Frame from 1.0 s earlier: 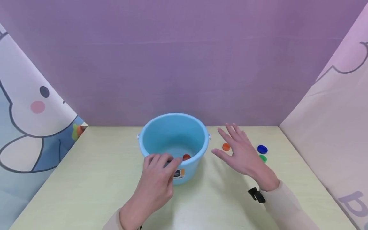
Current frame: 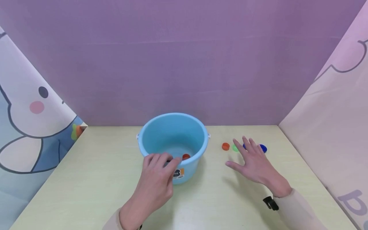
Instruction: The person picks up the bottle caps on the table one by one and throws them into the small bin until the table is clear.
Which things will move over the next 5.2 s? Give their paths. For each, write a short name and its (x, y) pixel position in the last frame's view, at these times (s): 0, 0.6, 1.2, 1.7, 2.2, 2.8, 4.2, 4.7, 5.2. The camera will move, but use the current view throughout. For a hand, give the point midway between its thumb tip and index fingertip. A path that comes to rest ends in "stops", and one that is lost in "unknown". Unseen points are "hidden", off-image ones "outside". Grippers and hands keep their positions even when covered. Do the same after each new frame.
right hand: (230, 152) (239, 153) (248, 151) (256, 151) (261, 151) (266, 152) (262, 159) stops

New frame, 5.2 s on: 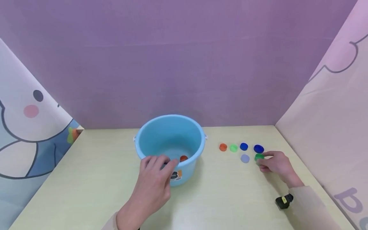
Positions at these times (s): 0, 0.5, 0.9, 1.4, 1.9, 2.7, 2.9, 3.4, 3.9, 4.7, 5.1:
dark green bottle cap: (259, 157) (255, 154) (252, 152) (245, 150) (241, 147) (234, 143) (232, 141) (228, 139) (222, 135) (213, 131) (208, 129)
right hand: (260, 159) (256, 156) (252, 153) (247, 151) (241, 148) (234, 144) (232, 143) (228, 140) (223, 136) (213, 132) (208, 131)

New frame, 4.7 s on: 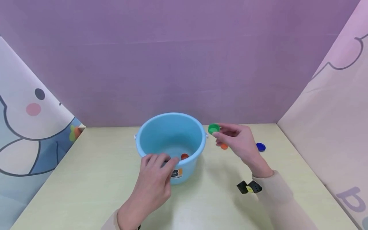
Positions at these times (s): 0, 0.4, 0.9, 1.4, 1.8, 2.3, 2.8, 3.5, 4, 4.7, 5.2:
dark green bottle cap: (214, 129) (208, 128) (201, 126) (194, 126) (190, 126) (186, 125) hidden hidden hidden hidden hidden
right hand: (214, 131) (208, 129) (201, 128) (194, 128) (190, 127) (186, 126) (185, 126) (190, 128) (196, 127) (206, 133) (213, 142)

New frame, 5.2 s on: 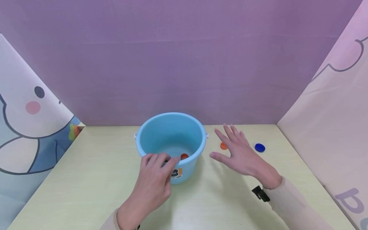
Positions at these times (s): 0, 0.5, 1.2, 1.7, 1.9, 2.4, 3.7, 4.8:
right hand: (213, 142) (220, 148) (232, 153) (238, 154) (239, 154) (244, 152) (246, 158) (246, 161)

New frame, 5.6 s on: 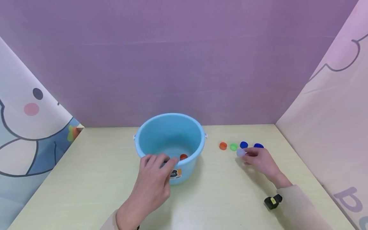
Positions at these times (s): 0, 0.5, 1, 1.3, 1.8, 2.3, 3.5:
pale blue bottle cap: (241, 153) (237, 148) (232, 145) (229, 144) (225, 142) (226, 136) (216, 127)
right hand: (241, 154) (238, 149) (232, 147) (229, 146) (225, 144) (226, 139) (216, 130)

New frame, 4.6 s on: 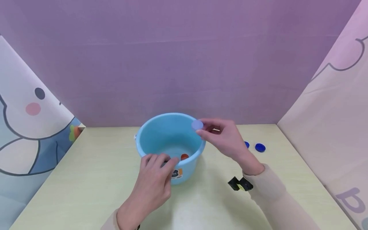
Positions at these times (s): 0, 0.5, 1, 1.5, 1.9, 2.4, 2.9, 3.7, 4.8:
pale blue bottle cap: (197, 125) (191, 125) (187, 126) (183, 125) (182, 123) hidden hidden hidden hidden
right hand: (197, 129) (190, 129) (187, 129) (183, 128) (182, 126) (184, 124) (187, 127) (193, 129) unknown

